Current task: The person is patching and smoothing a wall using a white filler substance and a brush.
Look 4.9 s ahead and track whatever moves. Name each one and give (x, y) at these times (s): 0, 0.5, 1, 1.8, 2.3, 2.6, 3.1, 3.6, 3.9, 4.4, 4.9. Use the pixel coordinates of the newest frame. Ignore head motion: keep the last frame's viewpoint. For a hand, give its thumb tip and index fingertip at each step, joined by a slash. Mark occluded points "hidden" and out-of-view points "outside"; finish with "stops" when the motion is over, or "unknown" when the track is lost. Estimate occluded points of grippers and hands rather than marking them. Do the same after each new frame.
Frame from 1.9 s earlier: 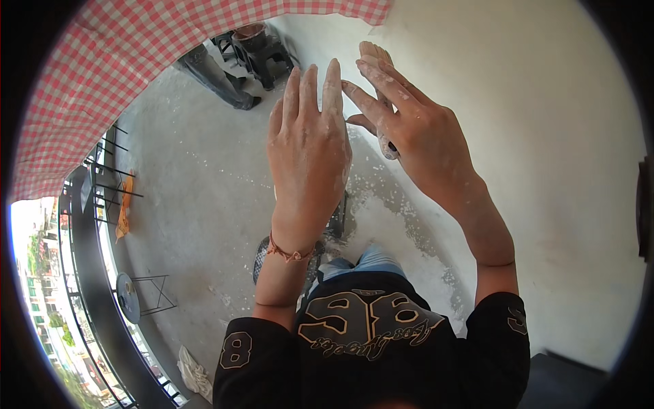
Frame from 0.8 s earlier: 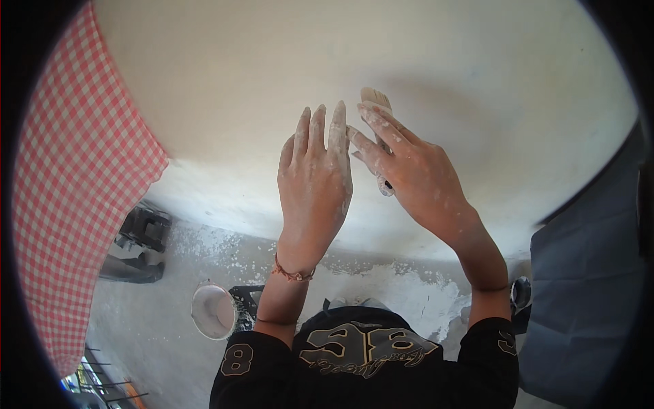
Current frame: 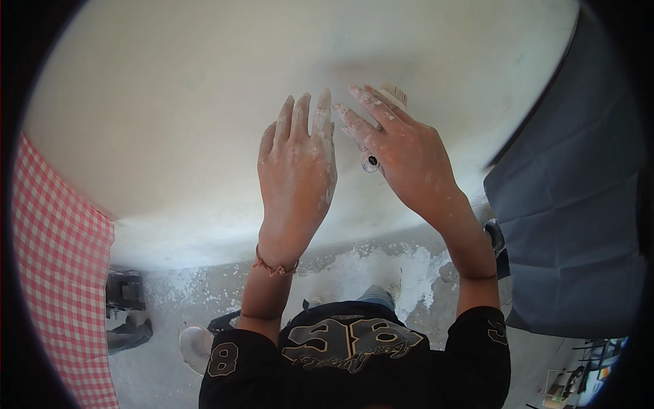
paintbrush with white-spattered handle: (380, 130) (477, 119) (492, 104) (509, 92) (515, 59) (508, 58) (502, 80) (493, 105) (492, 90) (512, 55) (488, 96)
left hand: (320, 134)/(321, 91) (438, 123)/(440, 89) (457, 94)/(461, 64) (487, 73)/(494, 66) (470, 17)/outside (474, 17)/outside unknown
right hand: (371, 138)/(344, 107) (459, 128)/(456, 100) (477, 111)/(478, 85) (508, 90)/(506, 79) (515, 57)/(515, 46) (509, 58)/(507, 45) (503, 81)/(498, 67) (495, 106)/(485, 98) (495, 89)/(484, 82) (514, 49)/(511, 34) (490, 97)/(481, 85)

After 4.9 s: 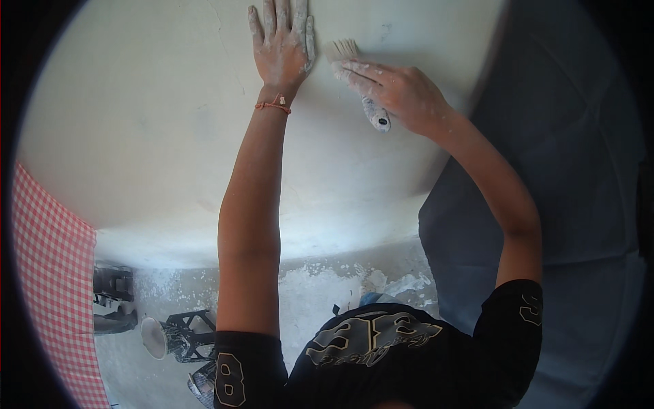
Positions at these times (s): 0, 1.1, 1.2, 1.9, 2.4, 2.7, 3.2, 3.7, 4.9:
paintbrush with white-spattered handle: (362, 86) (355, 78) (357, 85) outside (333, 111) (336, 88) (333, 73) (327, 7) (292, 106)
left hand: (309, 15)/outside (308, 22)/outside (308, 23)/outside outside (282, 21)/outside (288, 38)/(275, 8) (274, 32)/(264, 2) (268, 4)/outside (244, 24)/outside
right hand: (371, 87)/(343, 72) (366, 72)/(338, 56) (364, 82)/(338, 68) outside (338, 109)/(322, 101) (342, 86)/(324, 82) (346, 75)/(320, 61) (330, 8)/outside (301, 97)/(281, 90)

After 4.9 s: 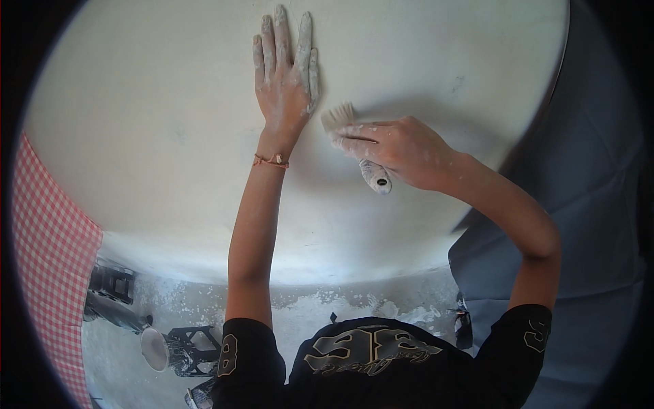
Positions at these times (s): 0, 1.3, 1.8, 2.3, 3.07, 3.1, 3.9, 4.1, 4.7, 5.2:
paintbrush with white-spattered handle: (358, 148) (376, 45) (333, 121) (354, 51) (330, 65) (331, 52) (299, 50) (296, 51) (298, 44) (285, 106)
left hand: (313, 49)/(311, 14) (292, 45)/(282, 10) (290, 60)/(276, 25) (290, 60)/(280, 26) (281, 57)/(271, 23) (278, 54)/(268, 19) (260, 49)/(248, 15) (258, 44)/(246, 9) (256, 36)/(238, 7) (250, 47)/(242, 11)
right hand: (367, 140)/(348, 130) (374, 43)/(342, 14) (335, 123)/(318, 109) (344, 55)/(326, 34) (323, 71)/(311, 57) (322, 57)/(309, 43) (291, 62)/(290, 48) (313, 41)/(275, 23) (293, 63)/(286, 49) (291, 107)/(266, 95)

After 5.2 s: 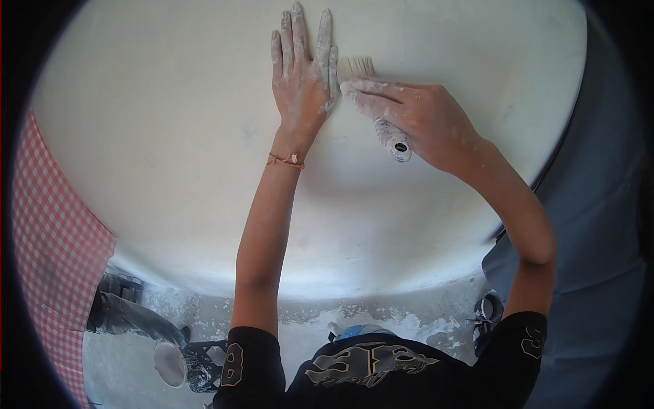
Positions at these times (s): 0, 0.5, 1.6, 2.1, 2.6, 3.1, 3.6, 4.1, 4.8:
paintbrush with white-spattered handle: (376, 109) (394, 46) (328, 88) (342, 37) (323, 153) (317, 85) (301, 141) (304, 191) (318, 130)
left hand: (332, 48)/(330, 11) (320, 44)/(310, 3) (291, 41)/(284, 6) (299, 55)/(296, 23) (292, 71)/(287, 40) (251, 65)/(246, 34) (275, 114)/(270, 83) (271, 118)/(253, 89) (279, 66)/(258, 35)
right hand: (381, 112)/(359, 96) (386, 49)/(369, 30) (337, 85)/(310, 71) (342, 46)/(316, 27) (331, 152)/(320, 149) (326, 84)/(301, 69) (301, 132)/(284, 116) (306, 186)/(293, 176) (322, 141)/(305, 124)

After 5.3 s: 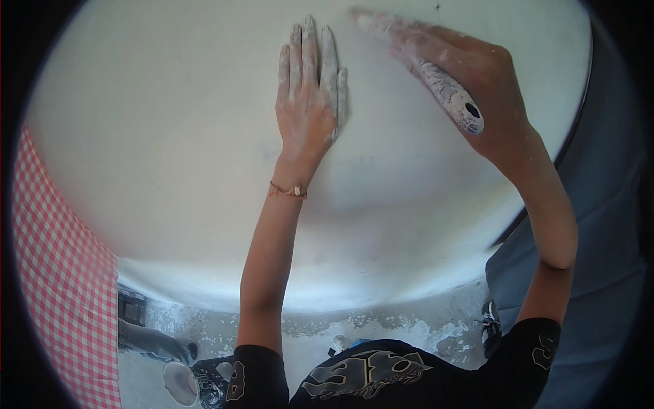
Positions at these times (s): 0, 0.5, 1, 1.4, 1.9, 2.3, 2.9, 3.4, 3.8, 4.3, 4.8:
paintbrush with white-spattered handle: (422, 70) (393, 203) (385, 133) (492, 43) (484, 58) (466, 132) (518, 88) (530, 84) (506, 130) (530, 67) (561, 101)
left hand: (341, 69)/(327, 30) (311, 134)/(291, 102) (357, 78)/(345, 37) (400, 39)/outside unknown
right hand: (411, 60)/(387, 33) (401, 197)/(377, 190) (394, 129)/(377, 120) (490, 37)/(475, 9) (486, 65)/(475, 44) (469, 139)/(467, 126) (521, 86)/(514, 66) (523, 89)/(518, 73) (503, 134)/(498, 115) (532, 76)/(528, 63) (553, 98)/(553, 82)

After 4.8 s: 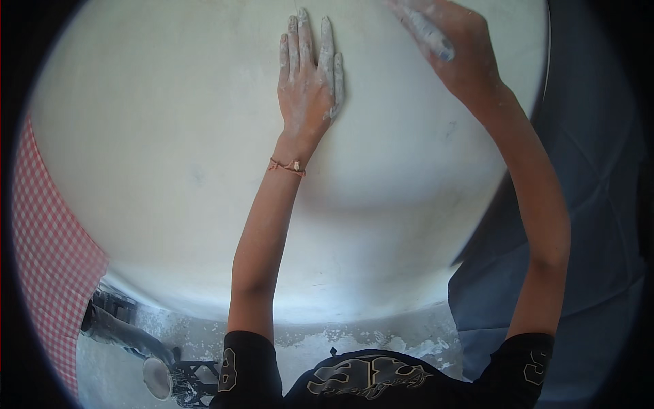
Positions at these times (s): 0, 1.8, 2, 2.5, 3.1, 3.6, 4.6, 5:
paintbrush with white-spattered handle: (417, 22) (225, 155) (204, 66) (214, 100) (313, 112) (394, 175) (417, 151) (408, 141)
left hand: (339, 57)/(329, 20) (197, 114)/(182, 87) (199, 110)/(183, 83) (196, 124)/(180, 98) (258, 108)/(249, 73) unknown
right hand: (401, 24)/(388, 4) (233, 154)/(227, 149) (201, 73)/(193, 67) (216, 107)/(198, 103) (316, 123)/(299, 121) (407, 174)/(380, 164) (413, 163)/(401, 158) (412, 145)/(404, 137)

